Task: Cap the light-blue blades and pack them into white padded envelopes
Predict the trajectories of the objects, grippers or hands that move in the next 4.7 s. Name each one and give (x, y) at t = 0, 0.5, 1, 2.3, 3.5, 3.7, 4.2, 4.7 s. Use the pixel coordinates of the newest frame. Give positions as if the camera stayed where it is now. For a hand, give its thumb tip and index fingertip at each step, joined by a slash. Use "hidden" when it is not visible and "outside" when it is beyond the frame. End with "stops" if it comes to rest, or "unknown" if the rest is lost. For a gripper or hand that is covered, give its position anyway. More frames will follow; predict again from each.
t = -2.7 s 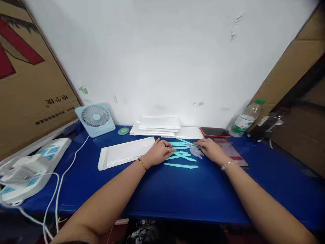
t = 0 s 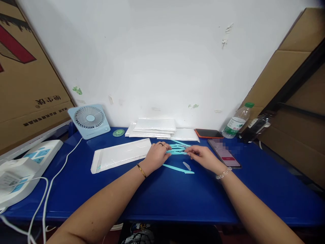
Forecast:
left hand: (171, 154)/(171, 151) (173, 167)/(171, 166) (169, 152)/(167, 154) (171, 157)/(170, 158) (168, 152)/(168, 155) (169, 152)/(168, 155) (168, 153)/(169, 151) (166, 156)/(165, 157)
right hand: (189, 153)/(186, 153) (188, 164)/(190, 165) (196, 145)/(195, 145) (198, 150)/(196, 149) (191, 145)/(191, 145) (189, 146)/(189, 146) (196, 147)/(194, 147) (191, 154)/(192, 154)

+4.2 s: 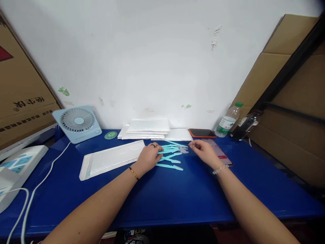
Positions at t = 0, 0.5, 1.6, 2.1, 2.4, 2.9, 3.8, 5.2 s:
left hand: (163, 154)/(164, 152) (161, 157)/(160, 159) (164, 151)/(162, 158) (162, 152)/(163, 151) (160, 153)/(160, 154) (160, 151)/(159, 155) (159, 150)/(156, 154) (162, 148)/(159, 154)
right hand: (190, 147)/(189, 147) (186, 154)/(187, 154) (186, 149)/(183, 150) (187, 150)/(185, 150) (184, 151)/(183, 152) (183, 151)/(182, 153) (186, 150)/(185, 152) (184, 149)/(181, 148)

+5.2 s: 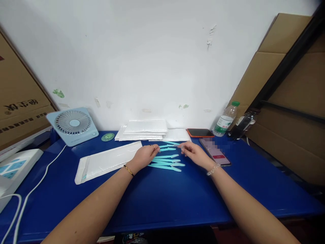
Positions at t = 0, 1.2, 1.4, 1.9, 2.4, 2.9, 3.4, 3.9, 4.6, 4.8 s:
left hand: (160, 149)/(157, 155) (155, 150)/(157, 149) (154, 150)/(155, 151) (154, 149)/(154, 152) (152, 142)/(152, 146) (155, 144)/(152, 153) (160, 151)/(162, 147) (166, 168)/(171, 155) unknown
right hand: (182, 149)/(179, 149) (179, 147)/(177, 147) (176, 149)/(176, 149) (174, 152)/(173, 152) (172, 153)/(172, 154) (177, 146)/(173, 147) (178, 151)/(176, 152) (181, 150)/(174, 150) (178, 159)/(171, 153) (175, 162)/(170, 158)

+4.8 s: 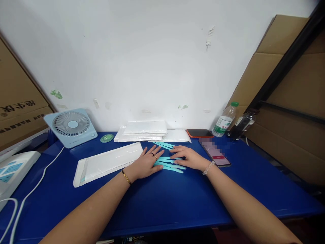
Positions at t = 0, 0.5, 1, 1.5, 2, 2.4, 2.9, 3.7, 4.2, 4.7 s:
bunch of light-blue blades: (168, 159) (166, 159) (166, 158) (171, 154) (171, 158) (169, 159) (169, 159) (168, 162) (171, 164) (173, 145)
right hand: (175, 163)/(170, 159) (174, 165)/(170, 158) (176, 155)/(175, 156) (182, 147)/(177, 146) (182, 153)/(172, 149) (177, 160)/(172, 154) (176, 163)/(172, 155) (176, 168)/(168, 159) (179, 167)/(173, 162) (179, 141)/(173, 125)

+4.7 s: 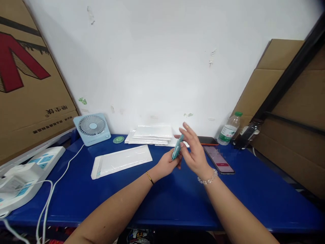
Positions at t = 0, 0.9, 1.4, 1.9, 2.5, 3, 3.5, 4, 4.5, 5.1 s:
bunch of light-blue blades: (178, 148) (186, 153) (187, 152) (188, 150) (212, 134) (170, 139) hidden hidden hidden hidden
white padded envelope: (122, 161) (123, 161) (150, 132) (163, 151) (163, 150) (154, 145) (146, 140) (149, 173) (167, 165) (140, 155)
left hand: (184, 155)/(182, 159) (138, 158)/(135, 142) (144, 133)/(143, 130) (162, 162)/(153, 127) (165, 156)/(170, 141) (164, 151)/(161, 135) unknown
right hand: (183, 143)/(178, 130) (179, 147)/(179, 145) (179, 148)/(179, 145) (178, 149)/(186, 152) (215, 122)/(206, 132) (173, 129)/(171, 117) (153, 142)/(158, 121) (168, 167)/(161, 144) (184, 153)/(185, 157) (187, 147)/(186, 143)

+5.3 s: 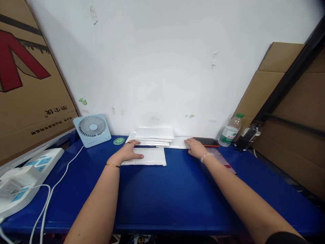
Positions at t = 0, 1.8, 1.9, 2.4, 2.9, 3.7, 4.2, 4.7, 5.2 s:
white padded envelope: (143, 157) (154, 128) (151, 128) (145, 129) (145, 129) (145, 129) hidden hidden hidden
white padded envelope: (178, 143) (189, 156) (189, 156) (184, 157) (176, 157) (174, 146) (166, 140) (150, 139) (143, 133)
bunch of light-blue blades: hidden hidden hidden hidden hidden hidden (183, 162) (177, 162) (173, 164)
left hand: (143, 157)/(141, 143) (168, 146)/(171, 144) (164, 144)/(167, 143) (169, 145)/(172, 137) (163, 174)/(167, 150) (161, 147)/(174, 139) (157, 144)/(168, 135) (142, 142)/(154, 134) (138, 138)/(151, 129)
right hand: (191, 149)/(185, 143) (198, 165)/(190, 169) (198, 165)/(190, 169) (195, 163)/(186, 166) (186, 161)/(178, 160) (185, 150)/(178, 150) (181, 150)/(182, 158) (184, 153)/(187, 160) (182, 155)/(182, 157)

